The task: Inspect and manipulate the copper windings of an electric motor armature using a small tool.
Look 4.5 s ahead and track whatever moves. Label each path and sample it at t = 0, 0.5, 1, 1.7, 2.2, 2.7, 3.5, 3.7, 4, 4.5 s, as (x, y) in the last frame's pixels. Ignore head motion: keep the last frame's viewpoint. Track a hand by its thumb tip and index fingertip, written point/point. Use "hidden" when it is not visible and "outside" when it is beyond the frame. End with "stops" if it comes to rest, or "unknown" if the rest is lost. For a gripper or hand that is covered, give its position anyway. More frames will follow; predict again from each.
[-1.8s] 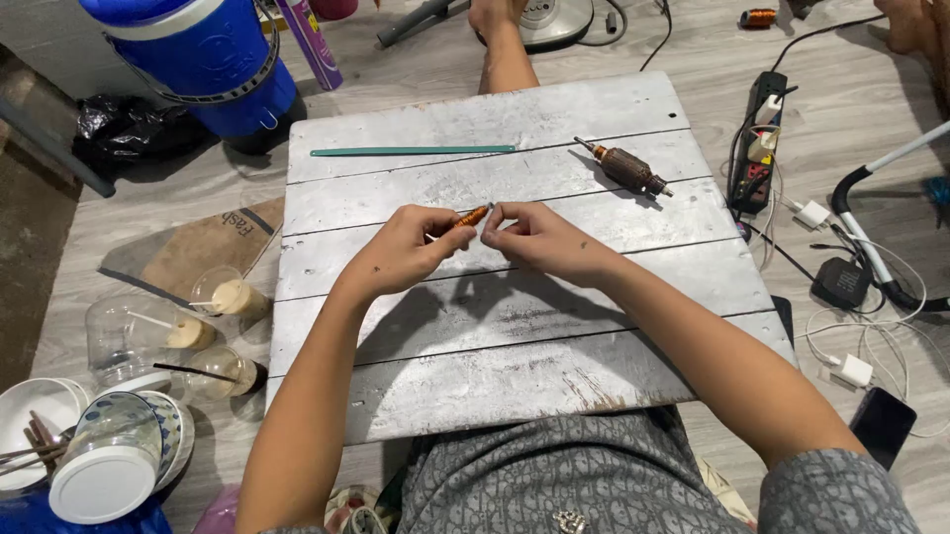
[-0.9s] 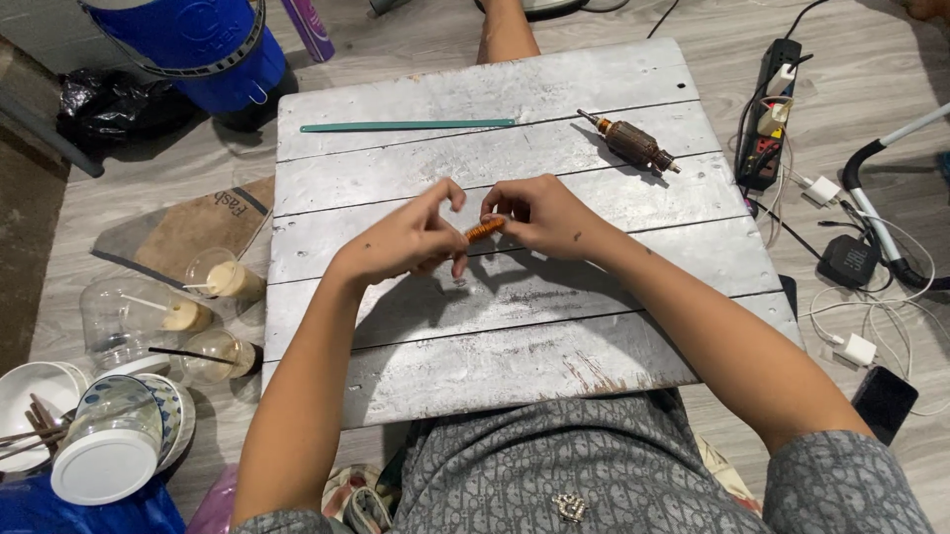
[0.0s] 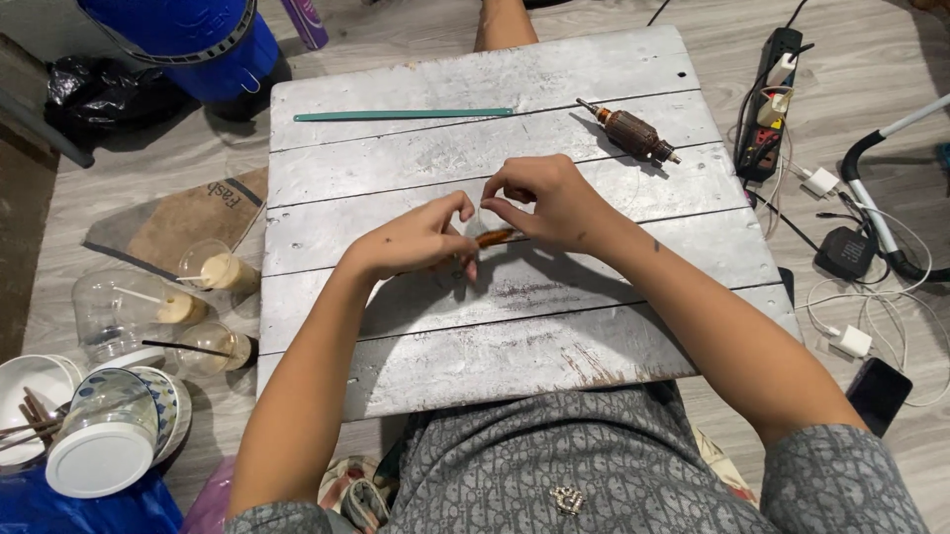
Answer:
small tool wrapped in copper wire: (493, 237) (466, 193) (478, 217) (482, 232) (499, 250) (497, 200) (509, 153) (514, 137) (521, 109) outside
electric motor armature: (631, 133) (631, 133) (631, 133) (631, 133) (631, 133) (631, 133) (631, 133) (636, 133) (622, 130) (607, 159)
left hand: (473, 249)/(469, 228) (446, 208)/(430, 186) (465, 225)/(460, 215) (474, 238)/(464, 238) (477, 261)/(463, 261) (478, 214)/(473, 219) (524, 164)/(517, 162) (529, 149)/(523, 144) (539, 118)/(533, 119) outside
right hand: (488, 208)/(492, 197) (487, 219)/(487, 212) (488, 216)/(489, 208) (487, 225)/(489, 215) (495, 216)/(500, 204) (508, 206)/(506, 198) (566, 167)/(560, 156) (622, 134)/(631, 89) (611, 148)/(612, 112) (574, 138)/(585, 95)

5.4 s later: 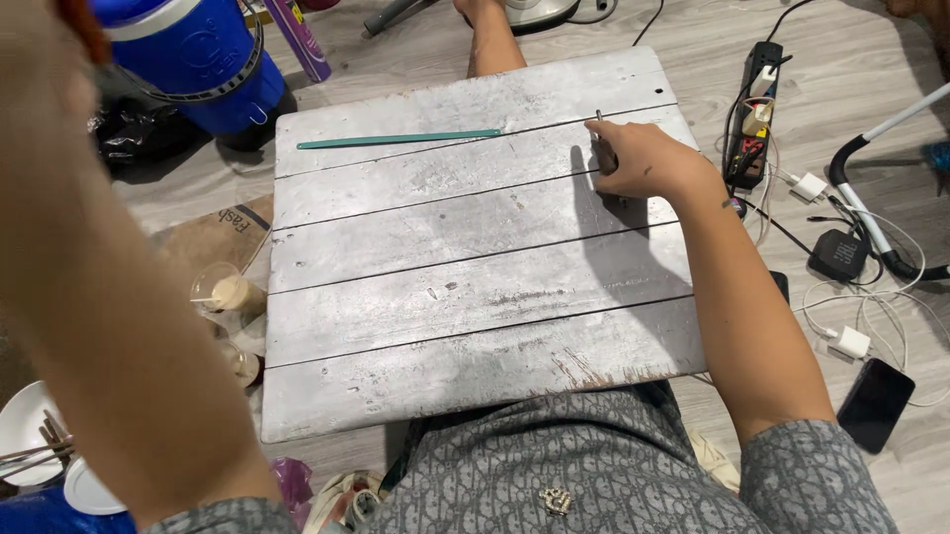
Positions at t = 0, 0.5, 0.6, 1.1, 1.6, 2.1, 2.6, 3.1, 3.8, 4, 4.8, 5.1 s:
small tool wrapped in copper wire: (86, 27) hidden hidden hidden hidden (548, 61) (440, 38) (359, 81) (454, 189) (463, 208) (424, 222) (409, 197)
electric motor armature: (607, 157) (616, 148) (616, 147) (617, 147) (637, 139) (649, 139) stops
left hand: outside/(256, 40) (244, 100)/(262, 119) (240, 115)/(254, 131) (261, 53)/(266, 63) (268, 50)/(262, 43) (549, 84)/(525, 69) (457, 52)/(443, 38) (366, 89)/(377, 107) (464, 196)/(454, 195) (474, 217)/(465, 210) (425, 235)/(420, 242) (410, 210)/(407, 207)
right hand: (599, 184)/(591, 122) (611, 188)/(602, 121) (609, 187)/(605, 118) (609, 189)/(601, 118) (610, 164)/(612, 93) (500, 181)/(475, 151) (582, 126)/(593, 165) (810, 228)/(801, 242) (476, 204)/(474, 205) (474, 208)/(473, 212) (609, 273)/(581, 241) (686, 165)/(685, 153)

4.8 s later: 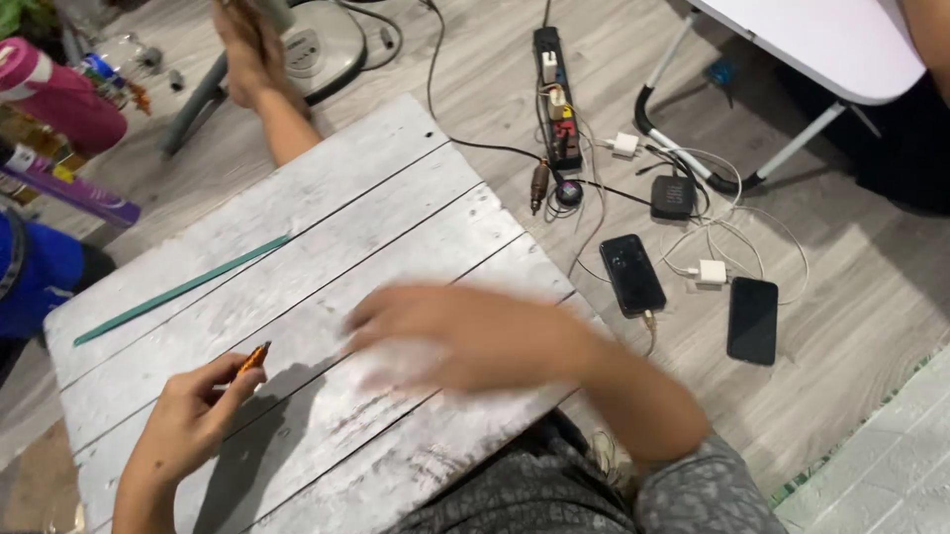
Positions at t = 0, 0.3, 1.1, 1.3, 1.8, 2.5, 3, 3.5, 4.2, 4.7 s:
small tool wrapped in copper wire: (252, 362) (241, 332) (184, 317) (226, 319) (269, 324) (265, 324) (266, 324) (278, 318) (278, 311) (289, 267)
electric motor armature: (539, 184) (539, 184) (481, 166) (498, 203) (528, 192) (295, 22) (263, 176) (232, 218) (240, 216) (240, 216)
left hand: (256, 376)/(260, 381) (246, 347)/(246, 341) (192, 332)/(194, 337) (229, 332)/(232, 333) (274, 332)/(268, 333) (269, 333)/(264, 332) (272, 332)/(265, 335) (282, 326)/(273, 327) (280, 319)/(277, 321) (292, 277)/(278, 277)
right hand: (375, 397)/(354, 361) (510, 178)/(509, 164) (473, 176)/(472, 153) (489, 194)/(489, 176) (525, 186)/(521, 191) outside/(288, 5) (273, 192)/(255, 171) (230, 232)/(218, 221) (459, 93)/(473, 83) (460, 120)/(474, 124)

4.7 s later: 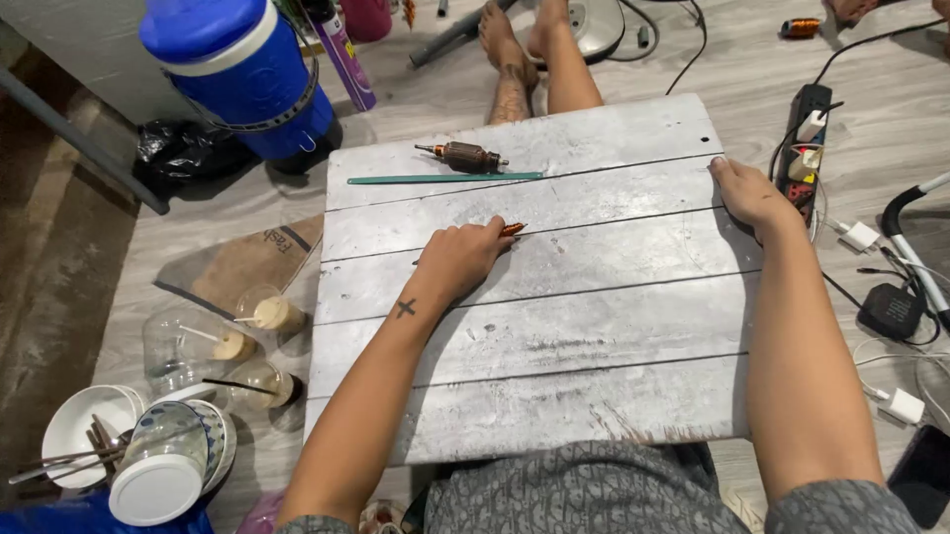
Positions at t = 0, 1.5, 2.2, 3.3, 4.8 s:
small tool wrapped in copper wire: (509, 230) (515, 228) (505, 244) (523, 263) (527, 242)
smartphone with charging cable: (944, 326) (944, 326) (944, 326) (904, 428) outside
left hand: (510, 241)/(493, 234) (521, 237)/(516, 241) (503, 253)/(505, 268) (529, 271)/(521, 277) (531, 250)/(517, 266)
right hand: (716, 159)/(717, 166) (550, 247)/(554, 255) (545, 281)/(543, 265) (865, 440)/(922, 423) (752, 270)/(760, 277)

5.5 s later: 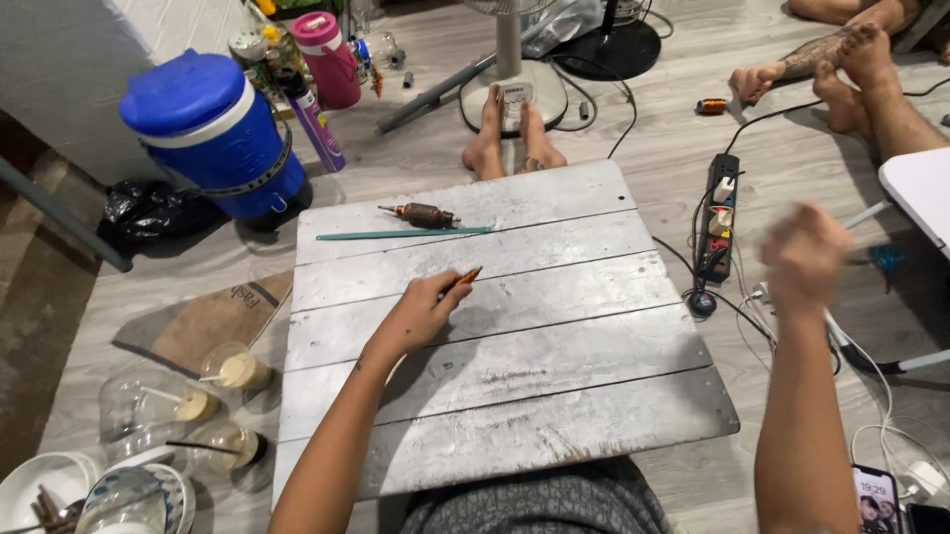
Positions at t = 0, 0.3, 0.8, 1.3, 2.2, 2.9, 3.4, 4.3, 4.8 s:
small tool wrapped in copper wire: (466, 277) (459, 275) (478, 317) (451, 278) (460, 303) (470, 304) (450, 277) (465, 319) (441, 275)
left hand: (470, 290)/(459, 299) (465, 286)/(458, 283) (469, 325)/(472, 315) (439, 296)/(444, 307) (442, 303)/(452, 319) (449, 311)/(463, 324) (438, 293)/(445, 310) (445, 317)/(460, 332) (429, 291)/(437, 308)
right hand: (814, 208)/(788, 248) (473, 290)/(477, 265) (487, 297)/(488, 297) (465, 307)/(475, 300) (476, 302)/(480, 293) (478, 304)/(484, 295) (464, 308)/(471, 299) (476, 307)/(484, 301) (466, 316)/(472, 307)

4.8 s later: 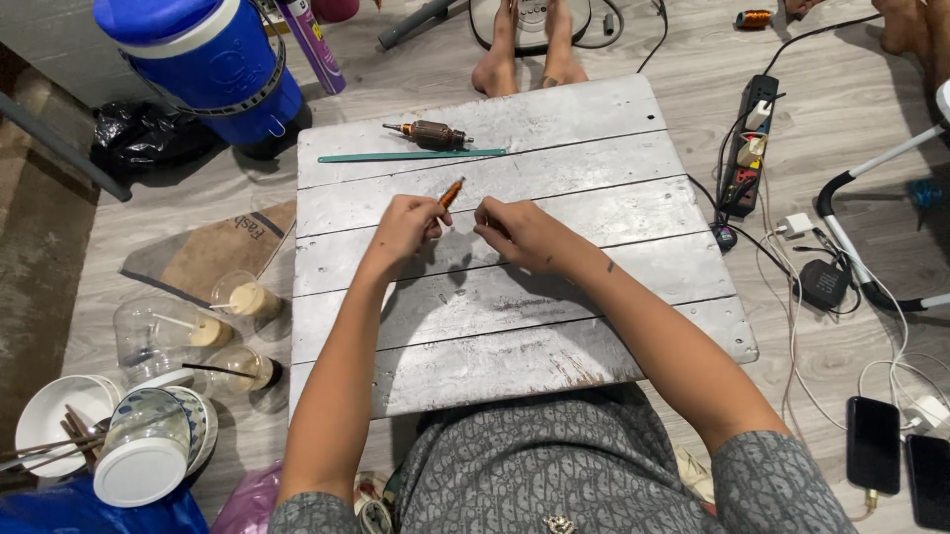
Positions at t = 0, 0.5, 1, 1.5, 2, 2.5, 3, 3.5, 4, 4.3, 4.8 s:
small tool wrapped in copper wire: (450, 194) (476, 242) (462, 195) (395, 158) (363, 151) (326, 150) (430, 176) (460, 191) (495, 242) (476, 207) (506, 258)
left hand: (438, 210)/(447, 229) (468, 257)/(475, 267) (459, 206)/(458, 233) (401, 173)/(411, 189) (360, 154)/(377, 185) (329, 153)/(346, 183) (427, 183)/(430, 206) (458, 199)/(452, 214) (488, 256)/(486, 254) (470, 222)/(465, 228) (499, 265)/(501, 280)
right hand: (477, 234)/(483, 225) (481, 238)/(490, 230) (482, 225)/(493, 221) (487, 214)/(496, 215) (491, 240)/(473, 206) (495, 235)/(477, 191) (501, 223)/(481, 152) (477, 223)/(478, 211) (496, 227)/(493, 222) (492, 230)/(491, 222) (496, 219)/(498, 212)

